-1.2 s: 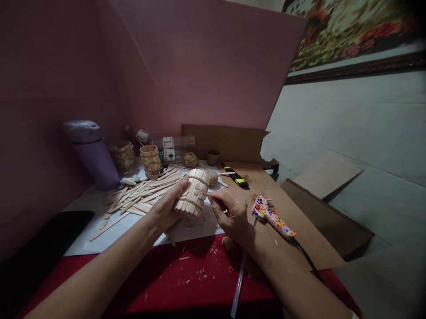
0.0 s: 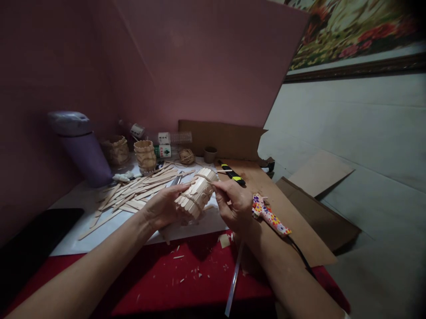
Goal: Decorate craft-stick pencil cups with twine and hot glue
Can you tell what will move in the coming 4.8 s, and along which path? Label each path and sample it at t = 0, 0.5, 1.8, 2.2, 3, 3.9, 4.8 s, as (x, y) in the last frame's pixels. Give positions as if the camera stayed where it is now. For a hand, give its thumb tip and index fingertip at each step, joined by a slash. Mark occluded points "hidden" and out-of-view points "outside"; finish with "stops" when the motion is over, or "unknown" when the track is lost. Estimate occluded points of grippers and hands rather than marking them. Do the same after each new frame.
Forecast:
craft-stick pencil cup: (197, 192) (200, 197) (198, 196) (198, 196) (185, 181) (189, 181) (193, 186)
floral hot glue gun: (267, 213) (267, 213) (267, 213) (267, 213) (267, 213) (272, 203) hidden
piece of twine: (210, 184) hidden hidden hidden (210, 199) (235, 200) hidden
left hand: (192, 186)/(200, 186) (196, 193)/(202, 188) (197, 197)/(198, 183) (197, 193)/(199, 183) (184, 179)/(185, 175) (185, 179)/(189, 176) (190, 183)/(192, 183)
right hand: (218, 191)/(210, 187) (211, 195)/(203, 194) (209, 196)/(203, 197) (209, 196)/(204, 198) (215, 188)/(210, 188) (269, 209)/(269, 207) unknown

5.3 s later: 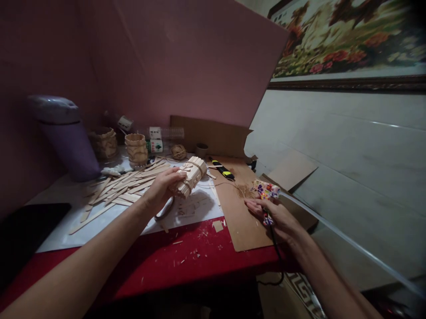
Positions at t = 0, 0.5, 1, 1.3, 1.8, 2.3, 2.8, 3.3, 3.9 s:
craft-stick pencil cup: (190, 176) (189, 174) (206, 186) (206, 189) stops
floral hot glue gun: hidden (256, 201) (238, 202) stops
piece of twine: hidden (215, 238) (215, 248) stops
left hand: (189, 174)/(190, 172) (187, 172)/(189, 171) (197, 187)/(206, 183) stops

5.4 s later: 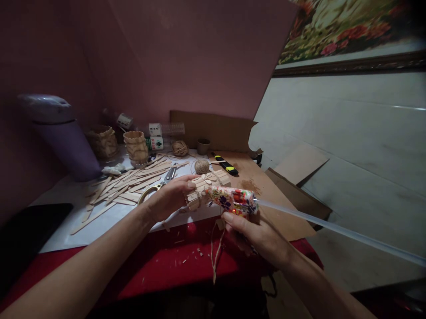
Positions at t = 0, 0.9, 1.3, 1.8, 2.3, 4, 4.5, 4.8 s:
craft-stick pencil cup: (207, 188) (207, 189) (207, 189) (207, 189) (207, 188) hidden (199, 178) (199, 178)
floral hot glue gun: (234, 200) (234, 200) (235, 200) (236, 199) (236, 200) (257, 183) (260, 188) (259, 190)
piece of twine: (218, 250) (217, 250) (217, 250) (217, 250) (217, 250) (248, 229) (250, 229) (246, 228)
right hand: (223, 212)/(232, 233) (223, 212)/(230, 234) (222, 212)/(231, 233) (224, 210)/(232, 234) (223, 210)/(231, 234) (257, 187)/(258, 186) (262, 195)/(265, 201) (260, 233)/(265, 239)

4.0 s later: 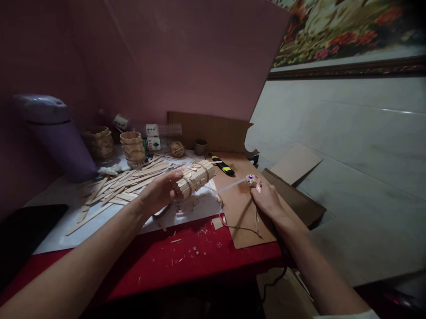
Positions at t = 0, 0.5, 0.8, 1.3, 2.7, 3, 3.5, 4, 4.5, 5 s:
craft-stick pencil cup: hidden (196, 178) (196, 178) (195, 178) (189, 176) (193, 184) (194, 186) (194, 187) stops
piece of twine: (244, 229) (245, 228) (242, 227) (238, 228) (201, 196) (196, 185) hidden hidden hidden hidden
right hand: (253, 187)/(254, 186) (257, 194)/(261, 201) (255, 232)/(260, 238) (252, 234)/(254, 243) (194, 177)/(194, 180) (203, 180)/(197, 182) (205, 184)/(197, 189) (205, 189)/(197, 193) (202, 191)/(194, 195) (199, 191)/(192, 190)

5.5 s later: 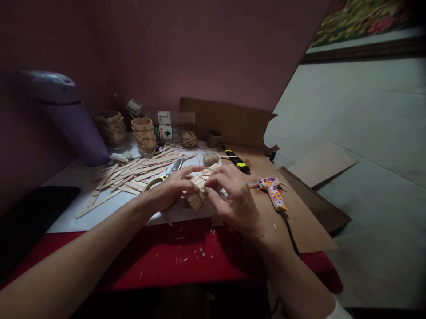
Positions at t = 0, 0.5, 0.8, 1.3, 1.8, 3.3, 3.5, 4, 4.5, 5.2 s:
craft-stick pencil cup: (202, 186) (201, 188) (201, 189) (205, 186) (205, 184) (196, 168) (196, 171) (206, 171) (201, 174) (204, 171)
piece of twine: hidden hidden hidden hidden hidden (209, 181) (209, 185) (203, 191) (197, 194) (203, 189)
left hand: (198, 190)/(206, 171) (195, 191)/(206, 172) (195, 194)/(208, 177) (196, 190)/(206, 172) (197, 190)/(207, 168) (185, 160)/(192, 155) (183, 160)/(192, 157) (178, 161)/(180, 160) (182, 173)/(181, 178) (207, 187)/(202, 190)
right hand: (208, 185)/(206, 191) (207, 186)/(210, 189) (206, 188)/(211, 187) (210, 185)/(211, 170) (208, 187)/(211, 169) (220, 164)/(221, 162) (213, 169)/(214, 172) (215, 171)/(215, 182) (212, 173)/(216, 181) (208, 185)/(205, 187)

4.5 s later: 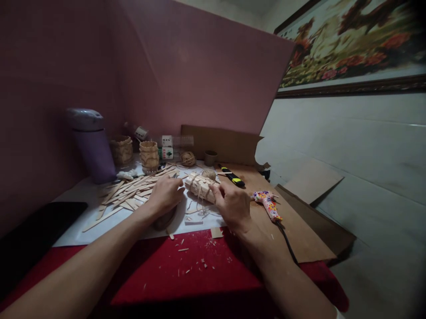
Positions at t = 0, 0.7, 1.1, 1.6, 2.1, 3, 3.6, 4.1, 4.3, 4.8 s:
piece of twine: (198, 206) (203, 201) stops
left hand: (184, 188)/(183, 192) (207, 198)/(202, 202) (207, 199)/(204, 198) (205, 200)/(204, 198) unknown
right hand: (211, 185)/(215, 193) (208, 198)/(205, 200) (212, 194)/(208, 196) (206, 197)/(202, 200) (209, 194)/(206, 200) (207, 197)/(204, 202) (211, 197)/(207, 199) stops

